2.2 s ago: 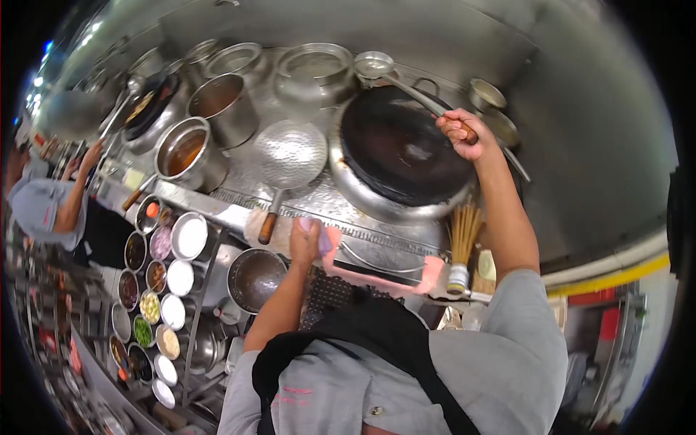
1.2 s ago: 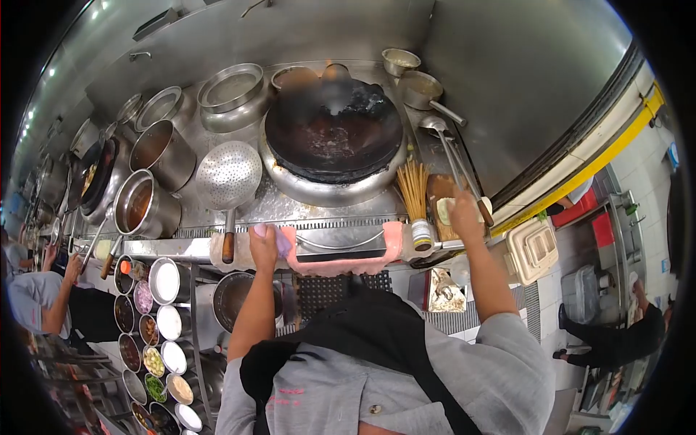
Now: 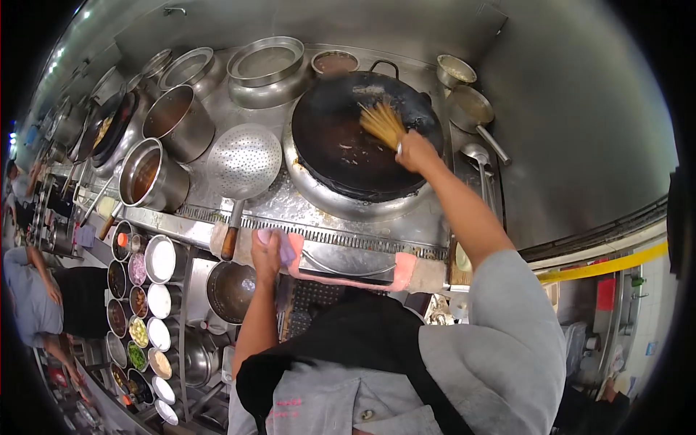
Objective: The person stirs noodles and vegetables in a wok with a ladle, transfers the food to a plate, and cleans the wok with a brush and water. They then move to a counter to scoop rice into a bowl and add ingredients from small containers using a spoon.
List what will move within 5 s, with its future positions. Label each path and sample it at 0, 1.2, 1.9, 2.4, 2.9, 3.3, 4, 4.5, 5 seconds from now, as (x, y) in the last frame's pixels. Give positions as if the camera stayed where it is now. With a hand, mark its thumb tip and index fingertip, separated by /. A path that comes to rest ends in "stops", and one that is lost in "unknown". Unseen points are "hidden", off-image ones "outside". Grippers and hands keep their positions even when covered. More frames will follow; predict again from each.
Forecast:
bamboo wok brush: (391, 133) (426, 152) (391, 156) (388, 165) (346, 162) (443, 174) (417, 236) (449, 231) (442, 230)
large black wok: (365, 135) (365, 135) (365, 135) (368, 132) (365, 132) (357, 127) (385, 112) (362, 134) (367, 133)
purple cloth: (282, 248) (281, 247) (268, 250) (353, 208) (346, 208) (326, 209) (348, 219) (316, 219) (338, 209)
left hand: (275, 232)/(268, 232) (275, 232)/(268, 231) (266, 238)/(262, 231) (348, 182)/(354, 188) (342, 188)/(342, 187) (324, 190)/(320, 176) (354, 215)/(338, 197) (315, 200)/(314, 189) (334, 186)/(339, 190)
right hand: (400, 155)/(402, 142) (442, 177)/(442, 161) (410, 179)/(407, 159) (417, 188)/(406, 165) (376, 190)/(368, 161) (452, 213)/(464, 187) (437, 260)/(429, 252) (457, 261)/(463, 242) (436, 260)/(450, 240)

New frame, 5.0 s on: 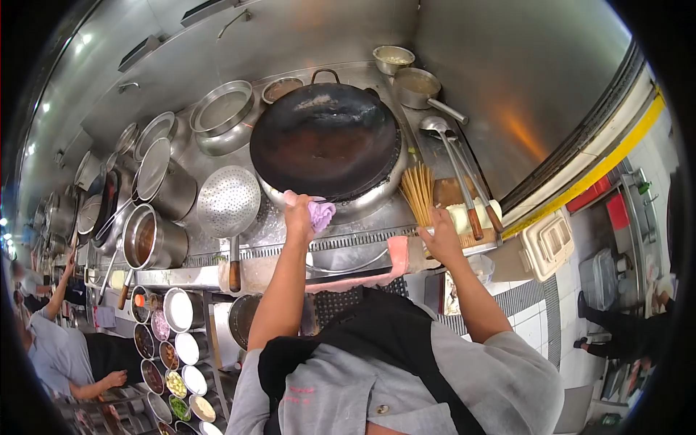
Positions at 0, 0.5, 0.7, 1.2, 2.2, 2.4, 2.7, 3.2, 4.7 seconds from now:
large black wok: (325, 141) (316, 152) stops
purple cloth: (318, 214) (309, 217) (266, 253) (284, 265) (274, 271) stops
left hand: (307, 196)/(313, 197) (297, 198)/(300, 200) (254, 233)/(257, 237) (274, 256)/(260, 256) (391, 429)/(391, 430) (388, 415)/(391, 415) (379, 415)/(384, 415) (328, 391)/(334, 398) (377, 393)/(379, 392)
right hand: (422, 232)/(429, 208) (394, 292)/(387, 283) (401, 287)/(399, 281) (407, 288)/(405, 284) (363, 309)/(359, 303) (360, 308)/(354, 302) (393, 283)/(387, 275) (401, 304)/(394, 295) (354, 346)/(346, 343)

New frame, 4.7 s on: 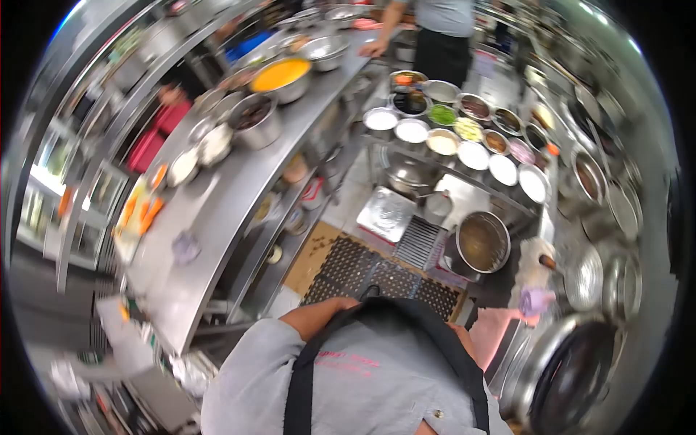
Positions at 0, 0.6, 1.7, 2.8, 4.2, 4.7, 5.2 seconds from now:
steel bowl of white rice: (184, 166) (184, 166) (184, 166) (184, 166) (186, 163) (188, 179) (227, 191)
left hand: (364, 308)/(361, 308) (338, 303)/(337, 306) (214, 224)/(206, 217) (219, 164)/(216, 164) (193, 156)/(194, 161) (180, 186)/(181, 188) (212, 199)/(210, 196)
right hand: (443, 331)/(445, 323) (382, 242)/(371, 266) (395, 245)/(399, 243) (411, 240)/(408, 234) (401, 247)/(399, 243) (402, 250)/(403, 250) (396, 253)/(399, 252)

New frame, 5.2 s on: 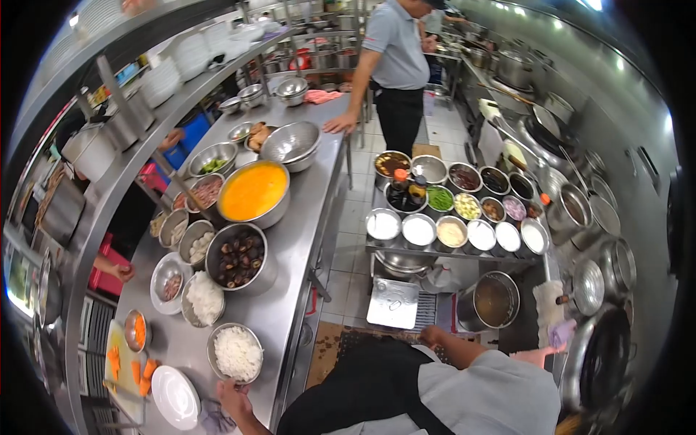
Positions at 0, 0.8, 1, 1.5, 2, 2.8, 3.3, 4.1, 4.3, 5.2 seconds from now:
steel bowl of white rice: (236, 353) (329, 307) (346, 301) (380, 284) (399, 265) (435, 245) (438, 249) (406, 267) (407, 267) (415, 252)
small metal spoon: hidden hidden (480, 228) (510, 226) (504, 231) (505, 227) (493, 221) (474, 231) (475, 233) (483, 226)
left hand: (232, 379)/(228, 375) (320, 330)/(318, 326) (339, 323)/(337, 321) (379, 301)/(376, 297) (392, 276)/(390, 275) (422, 251)/(418, 252) (426, 256)/(421, 256) (394, 276)/(391, 276) (395, 275)/(392, 276) (402, 261)/(399, 263)
right hand: (423, 345)/(424, 341) (473, 229)/(475, 227) (483, 221)/(483, 223) (513, 223)/(510, 223) (515, 226)/(509, 230) (521, 221)/(515, 224) (507, 216)/(499, 219) (481, 228)/(477, 231) (482, 228)/(477, 233) (498, 220)/(492, 224)

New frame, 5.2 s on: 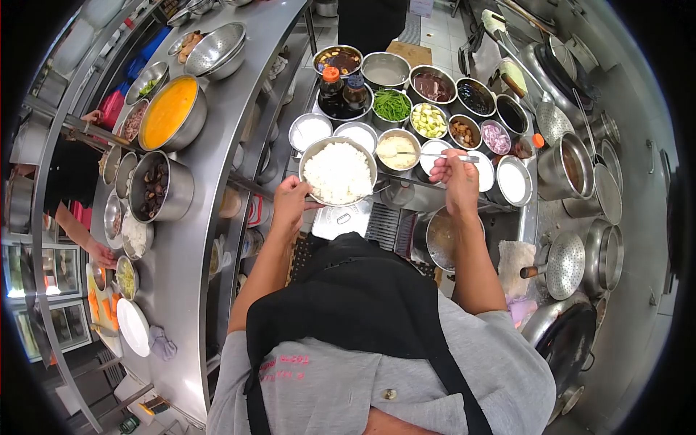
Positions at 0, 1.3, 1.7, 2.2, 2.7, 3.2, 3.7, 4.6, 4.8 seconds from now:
steel bowl of white rice: (338, 172) (303, 199) (300, 195) (304, 179) (313, 178) (309, 175) (313, 175) (289, 189) (276, 199)
small metal spoon: (428, 154) (368, 138) (375, 142) (380, 153) (364, 140) (378, 146) (358, 145) (393, 144) (373, 142)
left hand: (311, 185)/(305, 187) (279, 218)/(274, 221) (277, 215)/(272, 217) (282, 197)/(278, 200) (289, 195)/(284, 198) (287, 193)/(282, 196) (290, 193)/(285, 195) (269, 214)/(269, 212) (258, 228)/(258, 224)
right hand: (452, 152)/(443, 154) (379, 130)/(375, 134) (397, 134)/(388, 137) (405, 141)/(396, 146) (384, 131)/(375, 137) (401, 138)/(390, 143) (372, 142)/(362, 147) (393, 139)/(392, 136) (380, 147)/(379, 143)

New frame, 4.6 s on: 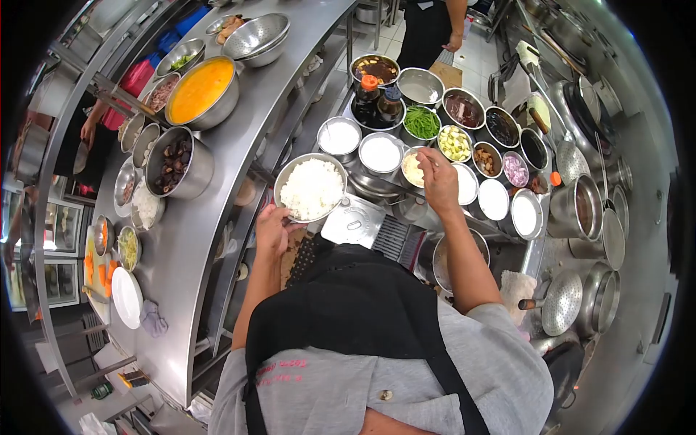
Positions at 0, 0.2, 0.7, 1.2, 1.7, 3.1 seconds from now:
steel bowl of white rice: (311, 188) (296, 196) (216, 247) (166, 263) (148, 275) hidden
small metal spoon: (419, 161) (399, 156) (416, 165) (415, 165) (415, 165) hidden
left hand: (286, 209)/(287, 207) (273, 221)/(274, 217) (215, 277)/(215, 277) (173, 286)/(172, 283) (182, 288)/(177, 281) (221, 226)/(216, 213)
right hand: (420, 157)/(419, 154) (406, 162)/(405, 158) (419, 181)/(425, 169) (422, 233)/(421, 235) (400, 296)/(403, 296) (403, 360)/(402, 365)

